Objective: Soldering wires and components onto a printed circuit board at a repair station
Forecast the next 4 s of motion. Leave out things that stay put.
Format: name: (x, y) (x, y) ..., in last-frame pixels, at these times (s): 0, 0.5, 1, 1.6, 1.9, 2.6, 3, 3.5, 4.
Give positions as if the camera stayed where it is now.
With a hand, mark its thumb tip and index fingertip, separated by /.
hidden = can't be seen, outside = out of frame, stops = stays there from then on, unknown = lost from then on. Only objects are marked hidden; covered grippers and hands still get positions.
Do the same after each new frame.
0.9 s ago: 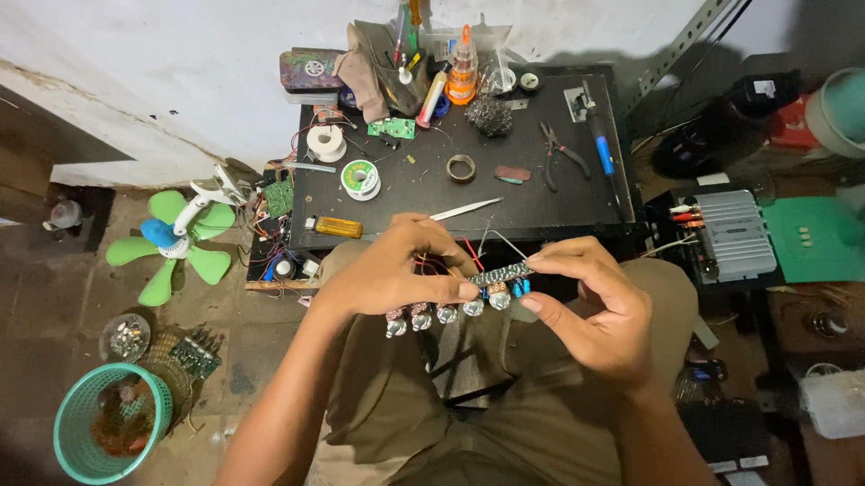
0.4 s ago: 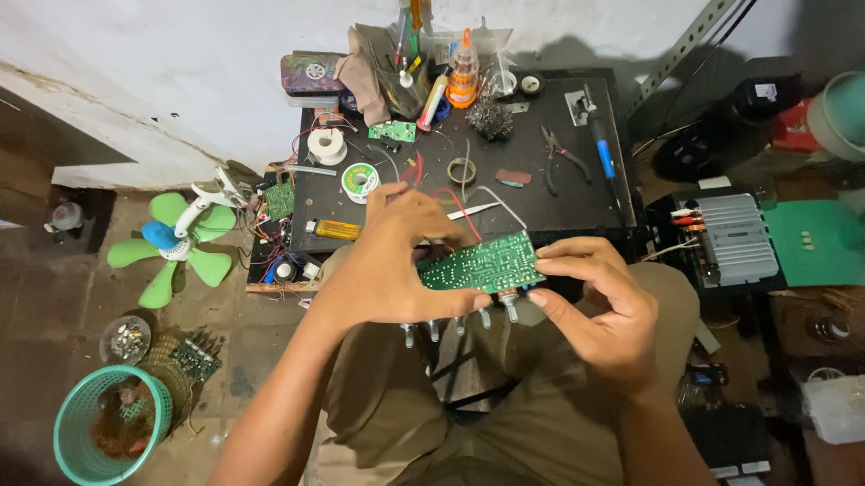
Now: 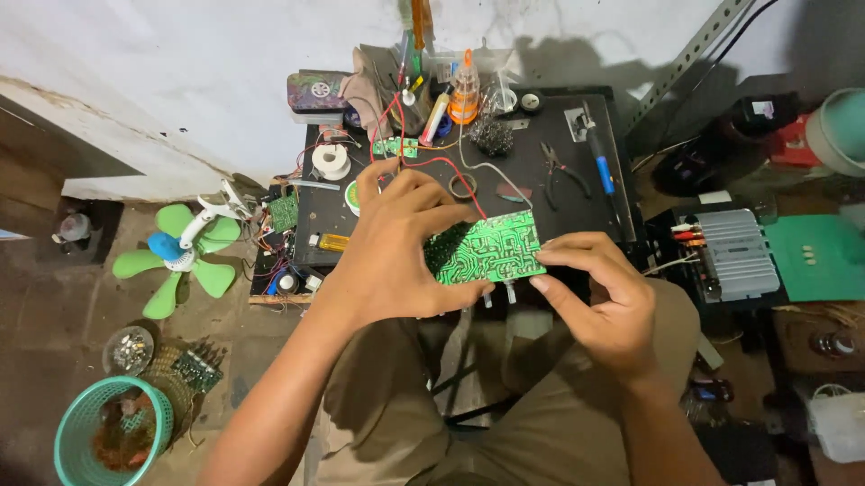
green circuit board with a row of metal potentiometers and attached wires: (470, 254) (459, 283) (448, 294) (449, 300) (467, 277) (482, 225) (481, 215) (482, 202) (441, 178)
left hand: (493, 289)/(475, 224) (476, 275)/(481, 275) (464, 279)/(448, 309) (466, 291)/(479, 292) (495, 301)/(479, 257) (504, 252)/(484, 194) (498, 238)/(477, 184) (489, 223)/(475, 170) (441, 197)/(436, 152)
right hand: (536, 276)/(540, 258) (538, 254)/(529, 246) (529, 260)/(518, 256) (532, 276)/(511, 270) (547, 275)/(533, 265) (544, 246)/(542, 234) (534, 234)/(548, 210) (526, 222)/(539, 187) (515, 224)/(530, 178)

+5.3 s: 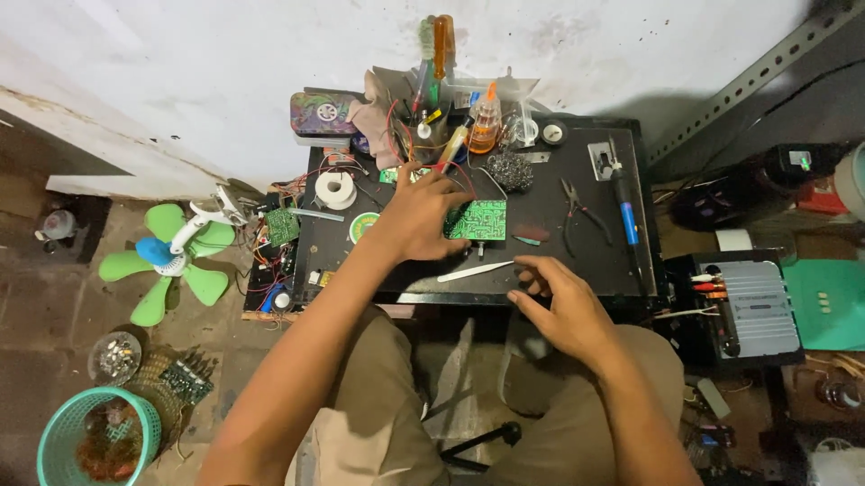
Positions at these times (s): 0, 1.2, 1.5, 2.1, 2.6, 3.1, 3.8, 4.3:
left hand: (464, 244)/(468, 199) (449, 285)/(439, 292) (390, 237)/(393, 239) (404, 206)/(390, 207) (389, 211)/(385, 210) (339, 186)/(316, 171) (387, 212)/(382, 210) (382, 192)/(381, 203)
right hand: (515, 297)/(518, 263) (553, 302)/(553, 289) (558, 308)/(558, 297) (557, 271)/(558, 259) (563, 269)/(565, 261) (544, 264)/(540, 254) (567, 268)/(566, 263) (574, 272)/(571, 261)

